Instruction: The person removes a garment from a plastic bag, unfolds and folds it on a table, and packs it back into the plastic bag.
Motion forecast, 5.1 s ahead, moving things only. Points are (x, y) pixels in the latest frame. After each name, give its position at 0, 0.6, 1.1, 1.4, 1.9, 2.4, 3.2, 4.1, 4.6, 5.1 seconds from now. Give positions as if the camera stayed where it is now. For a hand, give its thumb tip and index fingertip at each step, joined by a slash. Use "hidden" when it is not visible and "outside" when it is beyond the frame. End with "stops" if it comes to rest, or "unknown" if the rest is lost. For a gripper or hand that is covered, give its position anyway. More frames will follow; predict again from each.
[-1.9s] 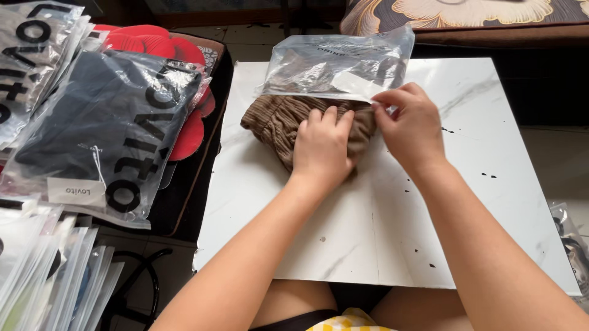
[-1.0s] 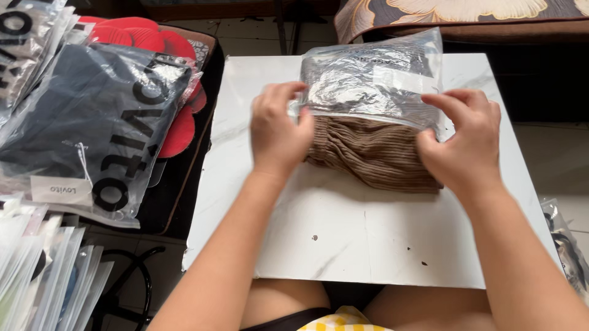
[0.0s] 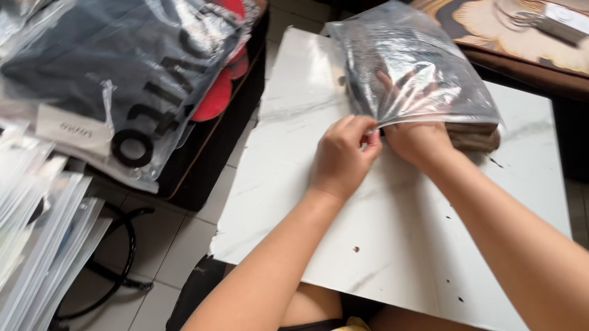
brown ribbed garment: (419, 97) (401, 96) (423, 138) (429, 206) (403, 291) (399, 261) (417, 252) (459, 303) (460, 307) (457, 320)
clear Lovito zip bag: (414, 69) (404, 78) (438, 134) (451, 219) (414, 269) (425, 267) (420, 246) (480, 300) (480, 303) (476, 319)
left hand: (376, 132)/(374, 126) (375, 141)/(379, 130) (387, 213)/(390, 196) (362, 274)/(371, 252) (283, 308)/(282, 281) (394, 319)/(423, 283) (331, 281)/(322, 265) (370, 301)/(363, 280) outside/(393, 324) outside
right hand: (381, 114)/(380, 75) (357, 137)/(373, 85) (368, 186)/(385, 135) (375, 246)/(384, 211) outside/(467, 322) outside/(487, 321) (470, 310)/(484, 298) outside outside/(419, 326) outside

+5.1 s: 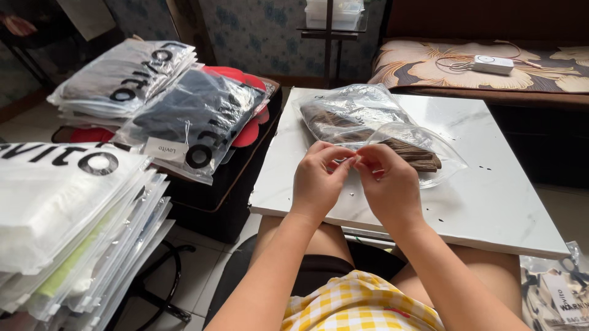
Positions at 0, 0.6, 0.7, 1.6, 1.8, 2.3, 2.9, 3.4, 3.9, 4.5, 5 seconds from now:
brown ribbed garment: (366, 133) (368, 131) (368, 130) (347, 125) (351, 128) (378, 146) (369, 177) (363, 175) (366, 177) stops
clear Lovito zip bag: (373, 129) (374, 125) (375, 125) (347, 123) (351, 126) (376, 146) (372, 178) (367, 176) (372, 177) stops
left hand: (353, 161)/(353, 155) (347, 164)/(347, 161) (347, 163)/(345, 159) (276, 133)/(276, 132) (307, 136)/(310, 134) (353, 139)/(351, 121) (355, 148)/(338, 120) (351, 156)/(328, 129) (350, 160)/(330, 131) (325, 130)/(312, 124) (303, 147)/(290, 145)
right hand: (357, 163)/(359, 151) (354, 167)/(357, 158) (354, 167)/(357, 159) (425, 168)/(429, 165) (444, 165)/(448, 159) (424, 176)/(432, 173) (394, 154)/(418, 132) (380, 161)/(400, 145) (348, 158)/(354, 140) (415, 162)/(436, 139) (446, 178)/(453, 180)

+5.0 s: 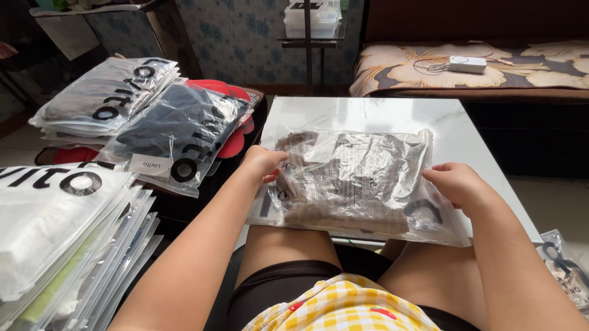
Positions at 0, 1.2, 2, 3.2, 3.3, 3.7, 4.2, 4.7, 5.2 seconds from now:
brown ribbed garment: (350, 179) (353, 176) (349, 185) (345, 195) (344, 196) (360, 184) (363, 174) (361, 165) (370, 173)
clear Lovito zip bag: (354, 182) (355, 174) (354, 182) (347, 188) (348, 189) (362, 177) (365, 169) (365, 162) (371, 168)
left hand: (286, 155)/(274, 153) (327, 138)/(318, 123) (335, 162)/(324, 135) (265, 140)/(263, 137) (274, 159)/(258, 158) (302, 129)/(304, 129) (289, 155)/(285, 122) (332, 164)/(322, 139) (294, 178)/(291, 172)
right hand: (424, 174)/(431, 175) (373, 157)/(383, 136) (358, 177)/(375, 149) (415, 175)/(434, 156) (424, 186)/(449, 176) (427, 173)/(438, 167) (433, 165)/(458, 140) (370, 176)/(385, 149) (323, 195)/(314, 171)

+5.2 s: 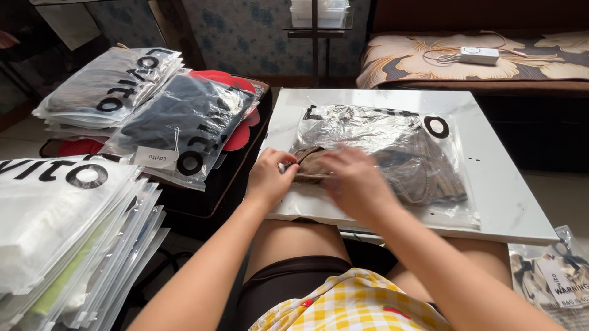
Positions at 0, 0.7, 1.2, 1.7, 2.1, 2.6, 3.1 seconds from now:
brown ribbed garment: (377, 165) (376, 166) (362, 158) (364, 154) (358, 145) (349, 147) (365, 138)
clear Lovito zip bag: (379, 161) (373, 165) (365, 156) (364, 148) (359, 144) (352, 147) (374, 138)
left hand: (300, 168)/(297, 162) (289, 167)/(295, 157) (334, 153)/(327, 131) (343, 155)/(333, 127) (360, 114)/(348, 93) (369, 122)/(377, 96) (348, 107)/(323, 92)
right hand: (329, 186)/(321, 162) (298, 187)/(300, 158) (381, 157)/(397, 131) (413, 155)/(438, 145) (382, 118)/(397, 100) (381, 134)/(406, 128) (420, 124)/(440, 128)

